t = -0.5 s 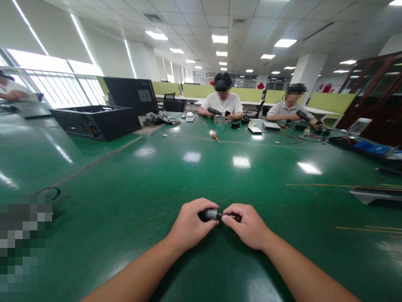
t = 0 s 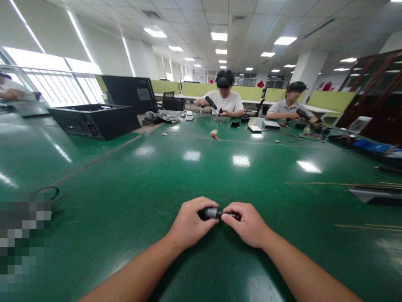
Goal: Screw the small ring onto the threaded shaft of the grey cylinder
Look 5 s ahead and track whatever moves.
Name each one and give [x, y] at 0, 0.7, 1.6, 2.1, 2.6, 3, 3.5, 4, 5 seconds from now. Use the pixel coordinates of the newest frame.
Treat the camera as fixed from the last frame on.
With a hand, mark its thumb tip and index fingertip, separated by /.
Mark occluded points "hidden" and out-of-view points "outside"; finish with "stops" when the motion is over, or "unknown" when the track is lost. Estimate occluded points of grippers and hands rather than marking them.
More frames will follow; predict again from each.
grey cylinder with threaded shaft: [211, 213] [211, 214] [210, 212] [209, 212] [207, 216] [207, 214] [207, 213] [206, 212] [172, 193]
small ring: [221, 214] [221, 214] [221, 214] [219, 214] [219, 219] [220, 215] [224, 214] [227, 213] [230, 202]
left hand: [215, 220]/[219, 211] [215, 220]/[219, 210] [215, 219]/[219, 209] [213, 220]/[216, 209] [212, 221]/[214, 211] [212, 222]/[217, 211] [211, 220]/[216, 208] [211, 217]/[215, 207] [174, 194]/[174, 186]
right hand: [223, 217]/[221, 220] [223, 217]/[221, 220] [223, 215]/[222, 219] [221, 218]/[220, 221] [220, 219]/[220, 223] [221, 218]/[220, 221] [224, 217]/[224, 221] [227, 215]/[227, 219] [231, 200]/[233, 217]

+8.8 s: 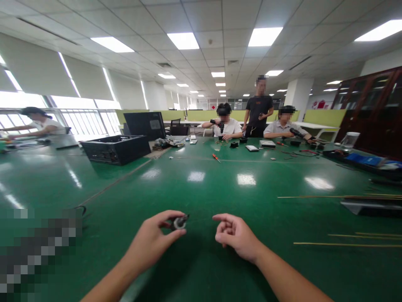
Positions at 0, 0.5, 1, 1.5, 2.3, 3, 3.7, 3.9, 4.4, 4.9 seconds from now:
grey cylinder with threaded shaft: [179, 223] [208, 228] [208, 228] [208, 225] [209, 229] [209, 230] [208, 229] stops
left hand: [184, 229]/[184, 218] [213, 240]/[216, 229] [213, 240]/[218, 229] [213, 232]/[214, 219] [216, 237]/[218, 228] [214, 237]/[217, 228] [214, 237]/[217, 228] [214, 236]/[217, 228] [212, 236]/[216, 226] [212, 234]/[215, 224]
right hand: [215, 239]/[212, 220] [224, 235]/[222, 203] unknown

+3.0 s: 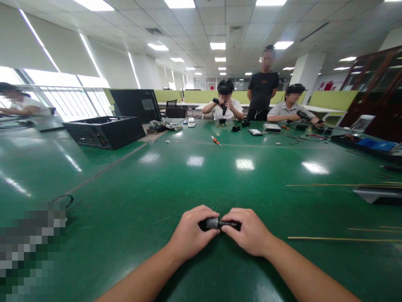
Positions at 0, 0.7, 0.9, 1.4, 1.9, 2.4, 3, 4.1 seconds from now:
grey cylinder with threaded shaft: [212, 223] [212, 223] [212, 222] [211, 221] [210, 220] [209, 218] [207, 216] [205, 214]
small ring: [220, 223] [220, 223] [221, 223] [221, 221] [221, 220] [223, 219] [223, 216] [224, 214]
left hand: [218, 229]/[221, 219] [217, 229]/[221, 219] [217, 228]/[221, 219] [216, 227]/[220, 217] [215, 225]/[219, 215] [213, 222]/[217, 213] [212, 220]/[215, 211] [210, 218]/[212, 208]
right hand: [224, 228]/[220, 227] [224, 228]/[221, 227] [224, 227]/[221, 227] [224, 226]/[221, 225] [224, 225]/[222, 224] [225, 222]/[222, 220] [225, 220]/[222, 220] [226, 218]/[223, 217]

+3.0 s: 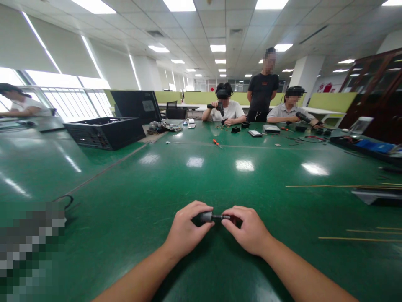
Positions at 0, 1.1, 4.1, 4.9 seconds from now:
right hand: [224, 221]/[221, 221] [225, 219]/[222, 218] [218, 235]/[210, 237] [216, 244]/[208, 239]

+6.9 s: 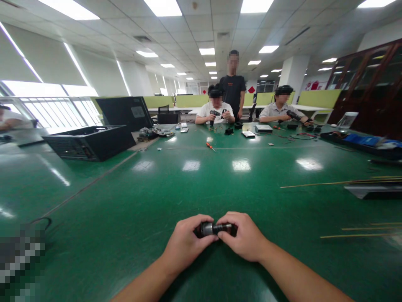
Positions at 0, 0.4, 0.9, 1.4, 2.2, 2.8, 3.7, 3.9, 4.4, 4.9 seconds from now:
small ring: hidden [216, 232] [218, 233] [218, 233] [218, 231] [219, 229] [221, 226] [221, 225] stops
right hand: [221, 235]/[216, 231] [219, 237]/[217, 235] [221, 238]/[218, 235] [222, 238]/[220, 238] [222, 235]/[222, 235] [222, 233]/[222, 234] [224, 230]/[224, 230] stops

